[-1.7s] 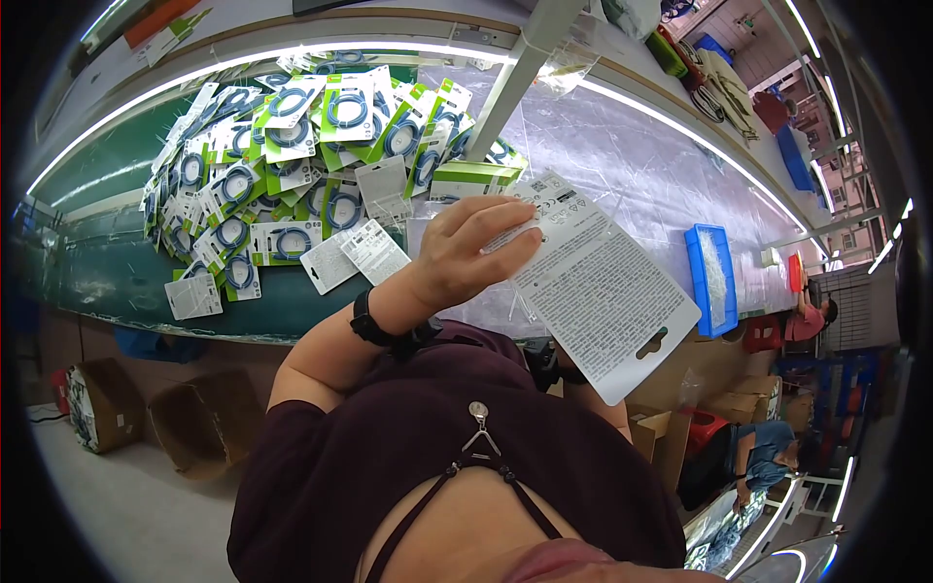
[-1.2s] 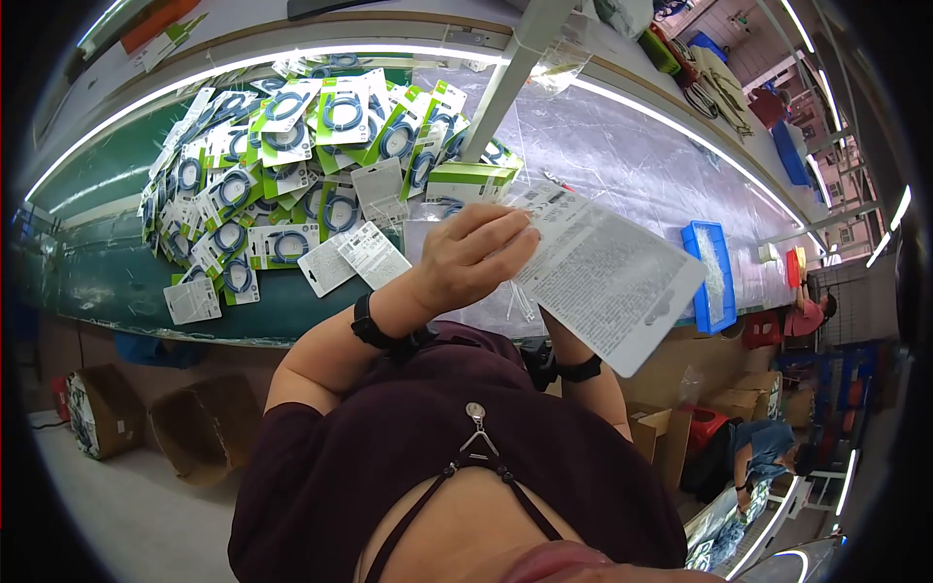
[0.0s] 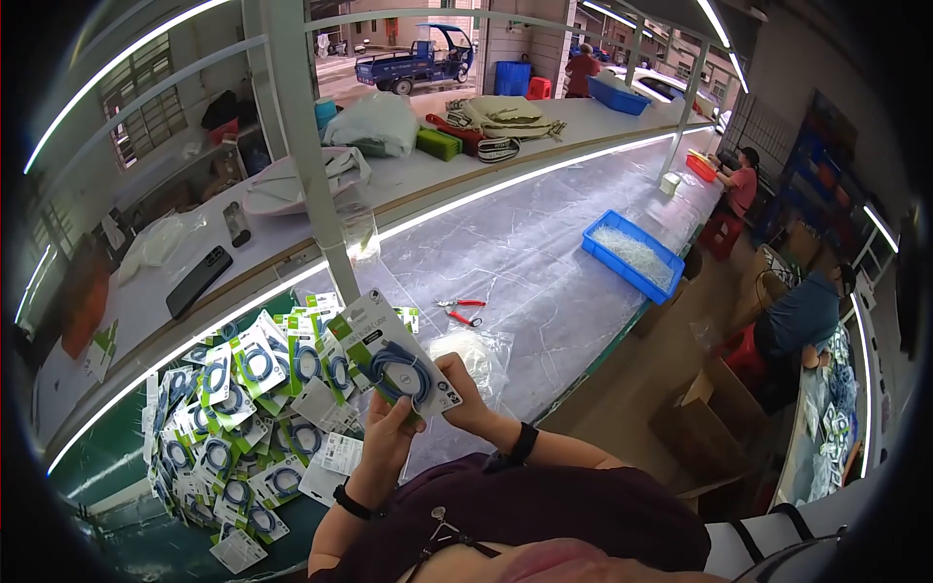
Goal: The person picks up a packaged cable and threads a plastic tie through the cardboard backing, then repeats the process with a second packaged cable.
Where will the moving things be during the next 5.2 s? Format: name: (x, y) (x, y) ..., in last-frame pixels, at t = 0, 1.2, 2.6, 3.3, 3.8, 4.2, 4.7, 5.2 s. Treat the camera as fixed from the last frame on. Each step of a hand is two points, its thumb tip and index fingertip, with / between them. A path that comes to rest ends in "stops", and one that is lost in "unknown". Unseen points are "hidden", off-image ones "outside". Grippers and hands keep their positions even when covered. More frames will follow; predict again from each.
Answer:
packaged blue cable on green-white card: (394, 361) (387, 344) (401, 368) (453, 393) (487, 370) (489, 368) (490, 400) (467, 398)
left hand: (403, 398)/(400, 379) (393, 385)/(388, 370) (393, 387)/(389, 380) (448, 412)/(446, 412) (485, 396)/(480, 392) (490, 391)/(482, 388) (484, 412)/(488, 400) (474, 412)/(470, 404)
right hand: (422, 392)/(428, 366) (416, 376)/(410, 349) (413, 354)/(404, 352) (464, 375)/(453, 378) (507, 359)/(490, 367) (515, 350)/(491, 351) (491, 367)/(476, 371) (498, 404)/(477, 390)

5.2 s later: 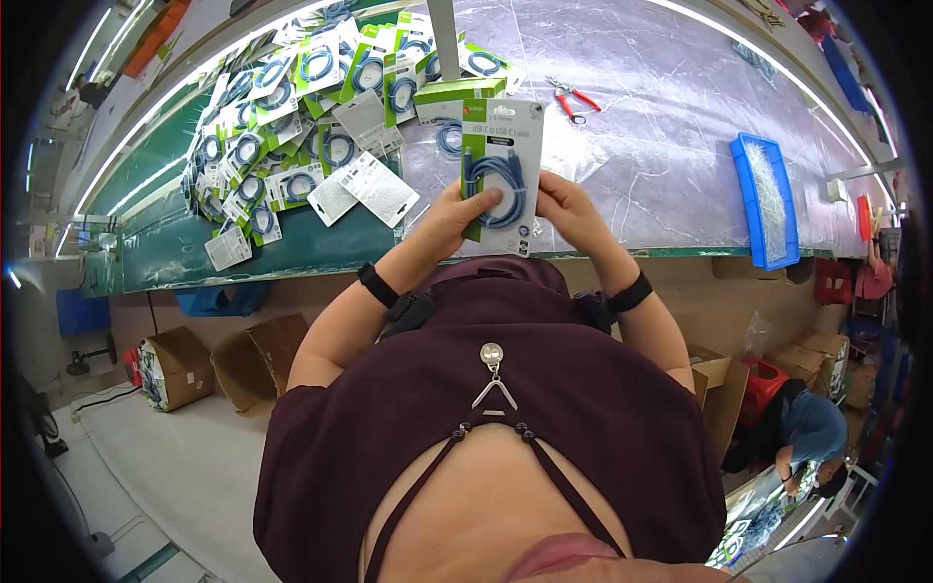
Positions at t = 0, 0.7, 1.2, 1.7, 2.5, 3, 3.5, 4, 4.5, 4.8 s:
packaged blue cable on green-white card: (500, 172) (502, 181) (531, 212) hidden hidden (543, 173) (522, 138) (506, 138) (472, 131) (382, 155)
left hand: (495, 192)/(500, 181) (478, 165)/(474, 145) (522, 207)/(528, 188) (520, 239)/(522, 236) (544, 246)/(549, 245) (492, 133)/(482, 115) (517, 166)/(505, 146) (505, 181)/(504, 162) (464, 169)/(466, 148) (382, 171)/(384, 163)
right hand: (528, 201)/(517, 171) (529, 184)/(528, 151) (538, 205)/(542, 182) (532, 238)/(525, 231) (546, 253)/(538, 247) (561, 192)/(560, 177) (538, 153)/(544, 140) (520, 144)/(521, 134) (513, 133)/(511, 123) (548, 183)/(544, 179)

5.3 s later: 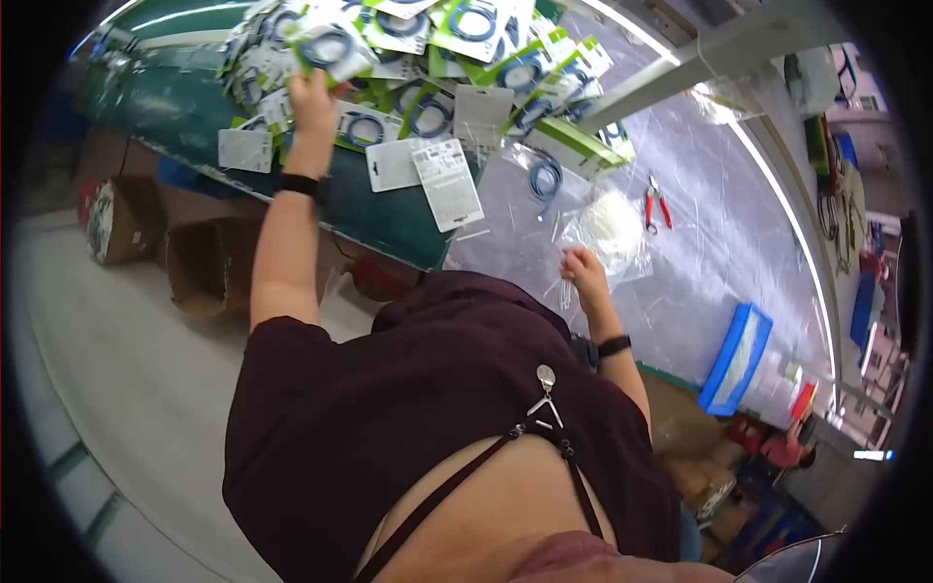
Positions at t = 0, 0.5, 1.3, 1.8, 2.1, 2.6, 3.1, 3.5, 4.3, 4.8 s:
packaged blue cable on green-white card: (329, 47) (335, 24) stops
coiled blue cable: (544, 179) (545, 178) (577, 298) (587, 333) (626, 326) (716, 285) (716, 300) (688, 297) (698, 323) (688, 327)
green-white cardboard backing card: hidden hidden hidden hidden (610, 166) (671, 220) (718, 285) (698, 296) (704, 333) (692, 338)
left hand: (323, 71)/(316, 65) (314, 43)/(296, 33) (586, 151)/(590, 149) (572, 138)/(569, 138) (598, 148)/(592, 138) (660, 209)/(665, 205) (675, 306)/(687, 296) (683, 288)/(682, 290) (682, 322)/(683, 312) (674, 327)/(675, 313)
right hand: (567, 255)/(563, 251) (561, 187)/(570, 186) (575, 303)/(573, 310) (587, 338)/(586, 338) (617, 336)/(617, 333) (684, 291)/(707, 283) (686, 310)/(705, 303) (691, 344)/(722, 335) (670, 353)/(686, 346) (663, 363)/(680, 347)

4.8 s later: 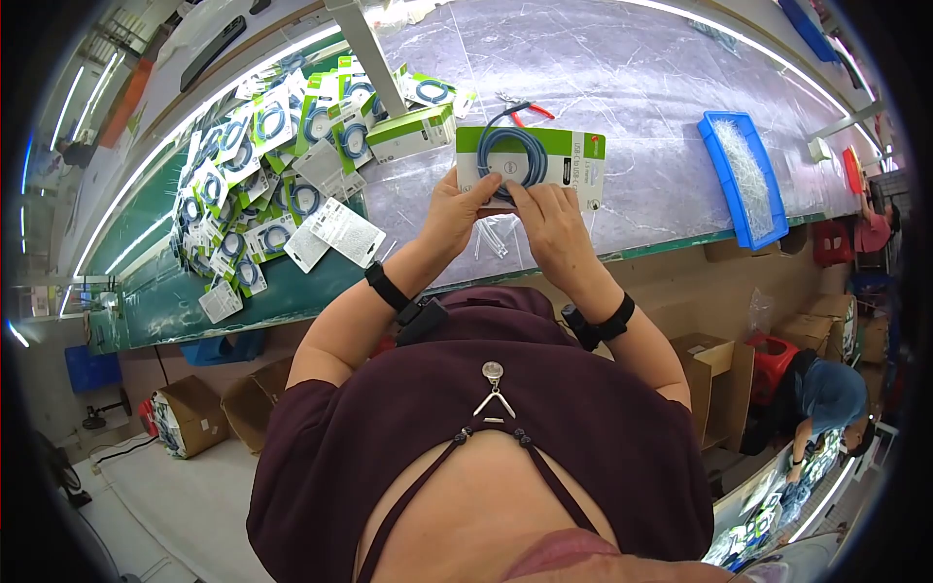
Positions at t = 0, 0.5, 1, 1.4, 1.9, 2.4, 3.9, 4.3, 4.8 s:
coiled blue cable: (512, 160) (507, 165) (510, 163) (494, 169) (502, 188) (492, 186) (495, 174) (494, 169) (488, 166)
green-white cardboard backing card: (531, 165) (528, 171) (519, 173) (513, 183) (510, 190) (502, 187) (504, 180) (500, 177) (492, 176)
left hand: (495, 173)/(495, 163) (490, 179)/(492, 170) (479, 193)/(489, 175) (486, 202)/(490, 183) (496, 203)/(497, 190) (485, 201)/(486, 191) (486, 188)/(483, 173) (488, 186)/(480, 168) (481, 180)/(474, 165)
right hand: (527, 213)/(514, 183) (531, 222)/(509, 192) (525, 210)/(517, 188) (503, 218)/(497, 201) (495, 215)/(495, 144) (486, 209)/(488, 153) (516, 208)/(516, 184) (512, 202)/(511, 181) (533, 180)/(537, 171)

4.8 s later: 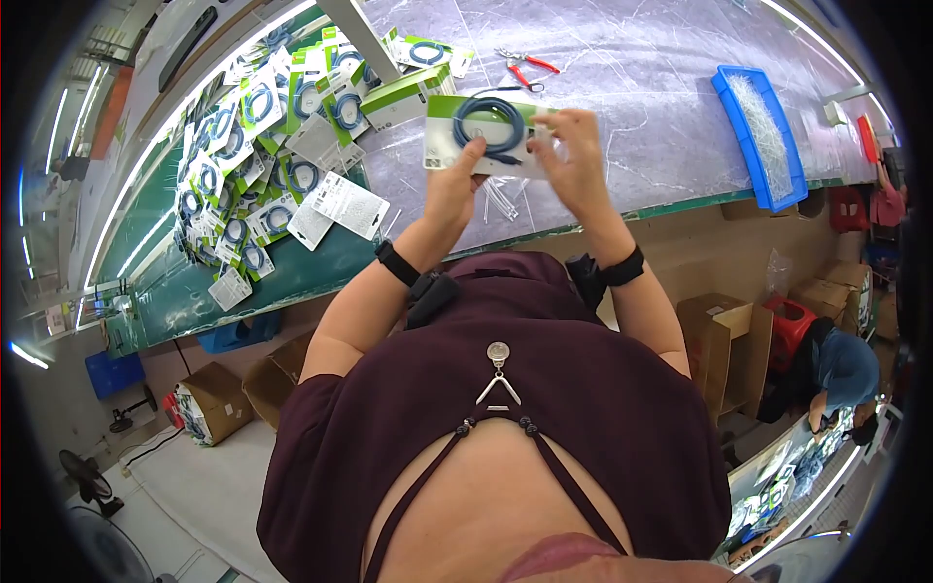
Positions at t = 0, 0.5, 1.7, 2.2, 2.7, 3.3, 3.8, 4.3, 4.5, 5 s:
coiled blue cable: (488, 127) (430, 131) (478, 85) (480, 81) outside outside outside outside outside (307, 18)
green-white cardboard backing card: (493, 137) (439, 139) (500, 92) (502, 81) (379, 90) (380, 91) (376, 96) (372, 103) (340, 127) (301, 165)
thin white plastic tie: hidden hidden (499, 144) (502, 145) (453, 128) (453, 127) (454, 133) (446, 139) (437, 148) (418, 165)
left hand: (481, 142)/(472, 126) (429, 144)/(418, 132) (459, 101)/(470, 94) (452, 102)/(469, 96) (391, 98)/(400, 84) (390, 102)/(402, 86) (388, 104)/(401, 90) (378, 112)/(393, 98) (372, 114)/(382, 106) (351, 131)/(357, 119)
right hand: (538, 140)/(542, 129) (485, 201)/(495, 199) (519, 149)/(522, 144) (521, 148)/(524, 141) (511, 122)/(506, 115) (507, 124)/(507, 115) (509, 130)/(510, 123) (499, 138)/(499, 130) (496, 147)/(495, 139) (486, 173)/(471, 150)

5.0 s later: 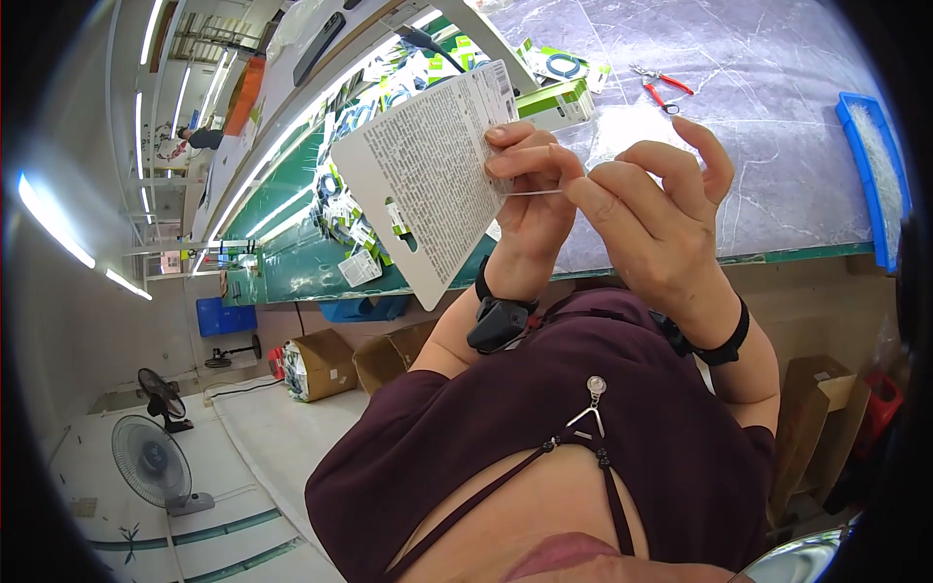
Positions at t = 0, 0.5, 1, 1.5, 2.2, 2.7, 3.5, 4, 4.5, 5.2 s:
coiled blue cable: (426, 42) (433, 40) (602, 110) (618, 122) (612, 112) (621, 122) (628, 135) (783, 194) (802, 193) (794, 219)
green-white cardboard backing card: (430, 178) (445, 171) (630, 120) (636, 140) (626, 124) (624, 123) (620, 130) (681, 213) (695, 183) (704, 171)
left hand: (477, 150)/(483, 140) (490, 154)/(495, 137) (588, 142)/(601, 133) (606, 149)/(611, 137) (601, 140)/(587, 115) (607, 144)/(594, 118) (605, 162)/(598, 139) (641, 239)/(642, 212) (644, 214)/(644, 186) (647, 199)/(637, 178)
right hand: (600, 206)/(584, 183) (584, 198)/(571, 182) (633, 164)/(634, 144) (656, 173)/(660, 152) (645, 169)/(648, 151) (648, 173)/(631, 142) (640, 188)/(633, 178) (664, 220)/(672, 173) (656, 185)/(652, 144) (622, 258)/(601, 235)

